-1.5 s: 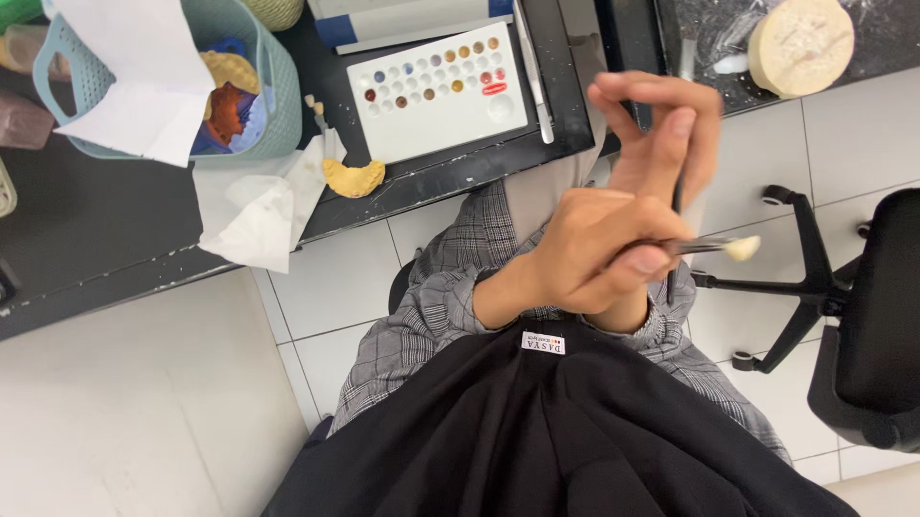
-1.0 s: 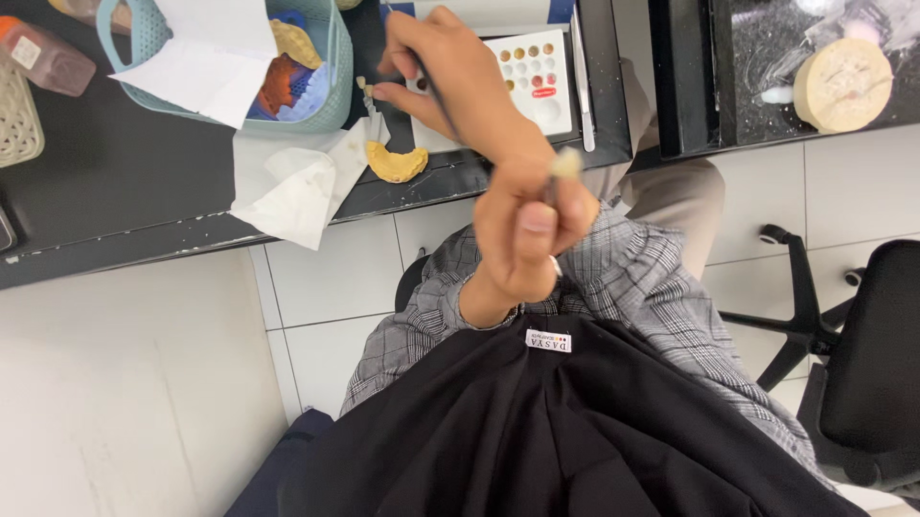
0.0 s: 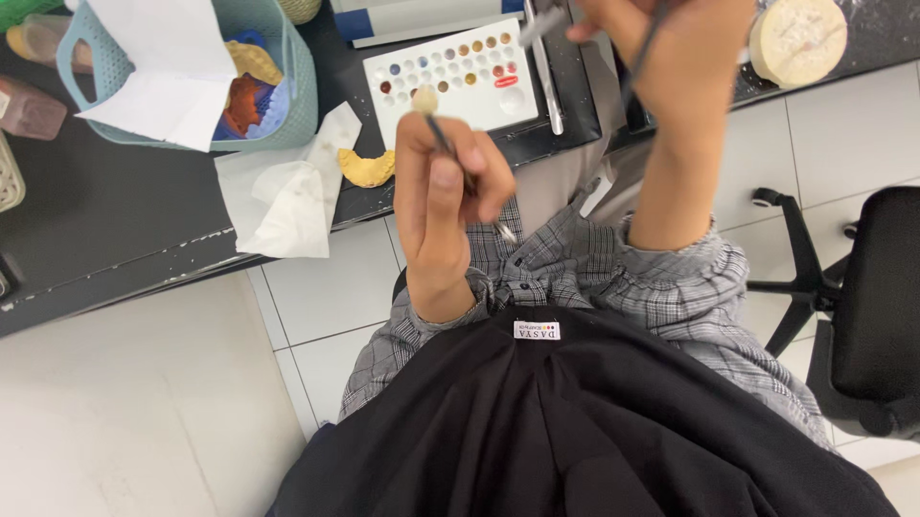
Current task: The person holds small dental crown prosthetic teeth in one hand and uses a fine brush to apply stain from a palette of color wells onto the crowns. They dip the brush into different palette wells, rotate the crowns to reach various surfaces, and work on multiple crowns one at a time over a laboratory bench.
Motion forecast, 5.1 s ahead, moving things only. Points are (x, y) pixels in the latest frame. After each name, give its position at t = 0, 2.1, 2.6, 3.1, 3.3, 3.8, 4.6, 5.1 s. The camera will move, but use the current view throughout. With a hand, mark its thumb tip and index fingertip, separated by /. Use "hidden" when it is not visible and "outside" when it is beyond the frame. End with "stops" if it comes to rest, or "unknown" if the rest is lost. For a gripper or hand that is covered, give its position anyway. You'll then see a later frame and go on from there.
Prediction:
fine black-handled brush: hidden hidden hidden hidden outside (773, 48) (664, 86) (608, 79)
metal forceps with dental crown: (444, 145) (554, 192) (546, 125) (532, 17) (501, 74) (499, 110) (474, 148) (457, 133)
tooth shade guide tabs: hidden (616, 174) (610, 94) outside (552, 38) (545, 84) (516, 127) (496, 104)
left hand: (447, 157)/(471, 159) (605, 188)/(601, 163) (592, 118)/(599, 92) (574, 20)/outside (542, 58)/(546, 23) (535, 101)/(533, 82) (505, 138)/(505, 124) (489, 120)/(489, 115)

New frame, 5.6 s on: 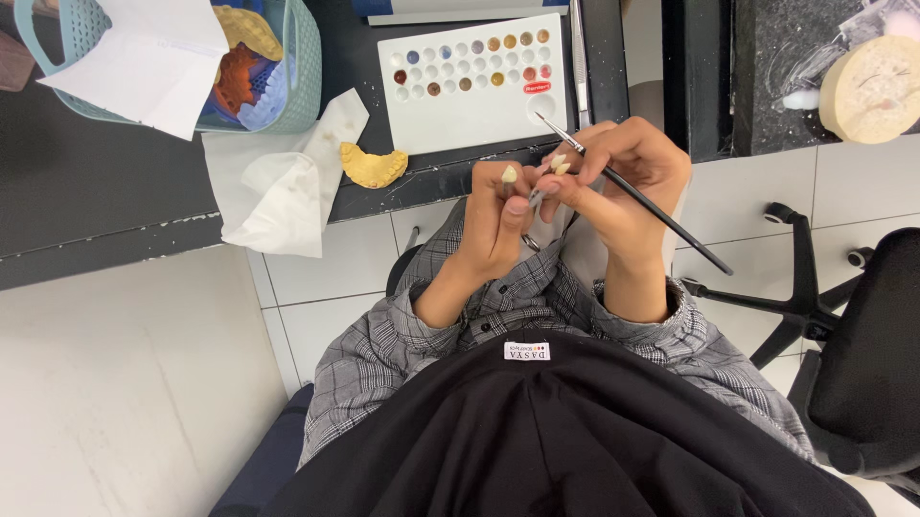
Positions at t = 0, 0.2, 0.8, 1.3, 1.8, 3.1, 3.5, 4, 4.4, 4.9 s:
fine black-handled brush: (634, 192) (638, 196) (644, 215) (673, 141) (630, 63) (556, 65) (556, 65) (535, 58) (519, 60) (531, 58)
metal forceps with dental crown: (510, 194) (516, 189) (519, 208) (525, 205) stops
left hand: (518, 198)/(521, 175) (514, 191)/(519, 201) (539, 209)/(534, 202) (540, 199)/(540, 197) stops
right hand: (553, 177)/(592, 175) (550, 175)/(590, 173) (552, 196)/(582, 189) (616, 115)/(599, 93) (550, 44)/(561, 29) (510, 65)/(497, 55) (510, 65)/(499, 59) (492, 62)/(488, 53) (478, 65)/(478, 60) (492, 59)/(487, 52)

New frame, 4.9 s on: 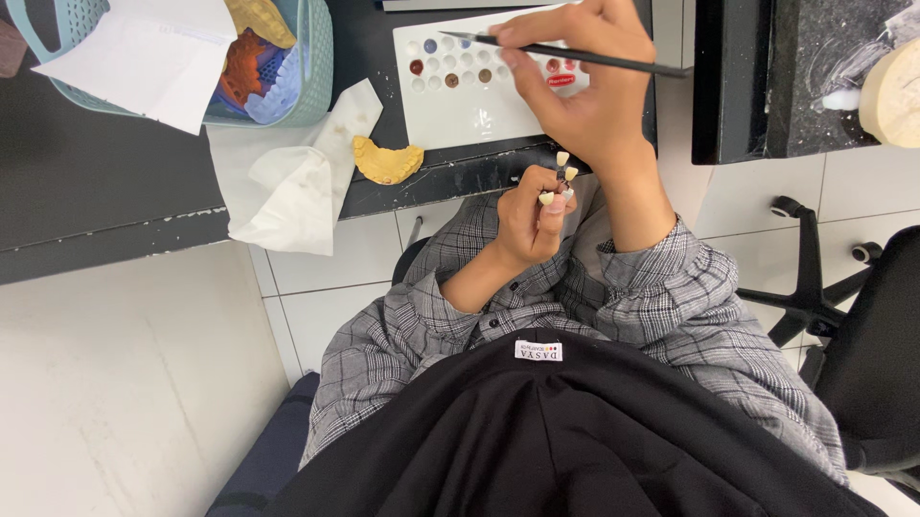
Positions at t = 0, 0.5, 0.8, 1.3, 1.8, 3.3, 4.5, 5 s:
fine black-handled brush: (565, 53) (588, 47) (645, 35) (668, 107) (658, 100) (651, 86) (643, 107) (647, 106)
metal forceps with dental crown: (546, 201) (547, 200) (546, 198) (569, 188) (589, 190) stops
tooth shade guide tabs: (566, 175) (567, 174) (564, 172) (587, 166) (609, 177) stops
left hand: (561, 195)/(559, 192) (560, 194)/(559, 191) (560, 193)/(559, 192) (576, 189)/(574, 190) (593, 196)/(590, 199) stops
right hand: (521, 52)/(517, 47) (532, 41)/(529, 37) (581, 43)/(595, 29) (753, 50)/(692, 84) (711, 39)/(673, 80) (711, 11)/(664, 70) (704, 51)/(652, 96) (708, 52)/(656, 95)

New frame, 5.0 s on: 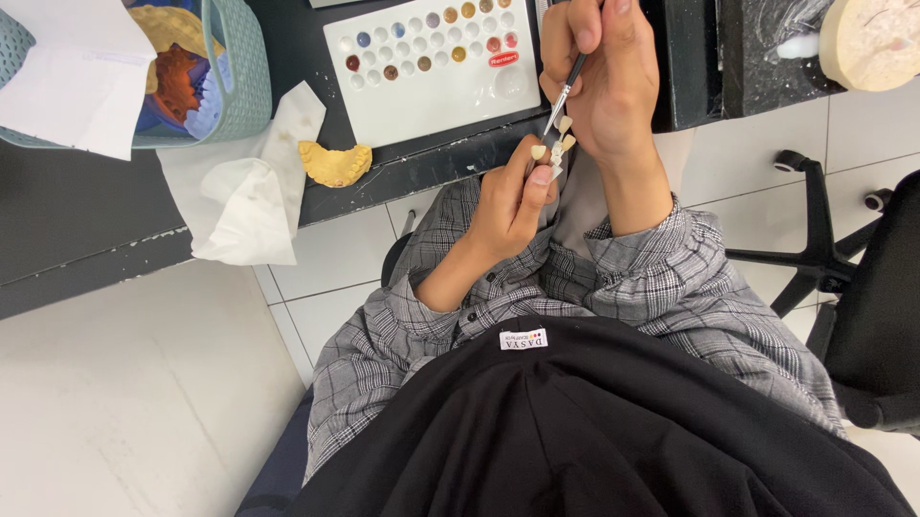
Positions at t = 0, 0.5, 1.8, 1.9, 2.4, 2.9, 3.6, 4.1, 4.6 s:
fine black-handled brush: (578, 66) (578, 66) (577, 85) (577, 82) (573, 85) (574, 82) (577, 85) stops
right hand: outside/(588, 53) outside/(590, 53) (624, 8)/(591, 67) (620, 8)/(588, 66) (614, 13)/(584, 68) (616, 9)/(585, 66) (622, 13)/(590, 64) (626, 21)/(591, 67) (624, 26)/(589, 69)

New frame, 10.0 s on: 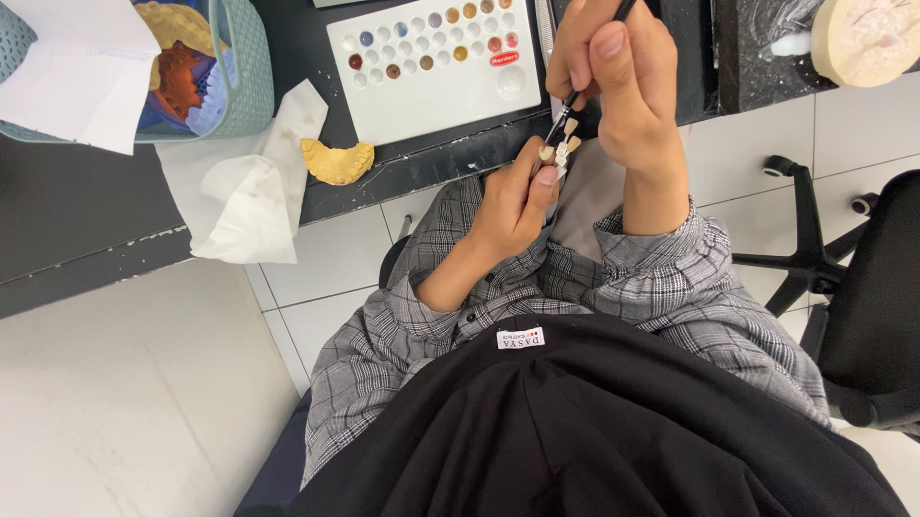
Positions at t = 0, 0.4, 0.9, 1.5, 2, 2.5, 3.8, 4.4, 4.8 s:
right hand: (616, 32)/(584, 67) (621, 28)/(585, 64) (623, 30)/(589, 67) (630, 31)/(592, 66) (629, 36)/(591, 65) (633, 33)/(595, 60) (635, 28)/(598, 63) stops

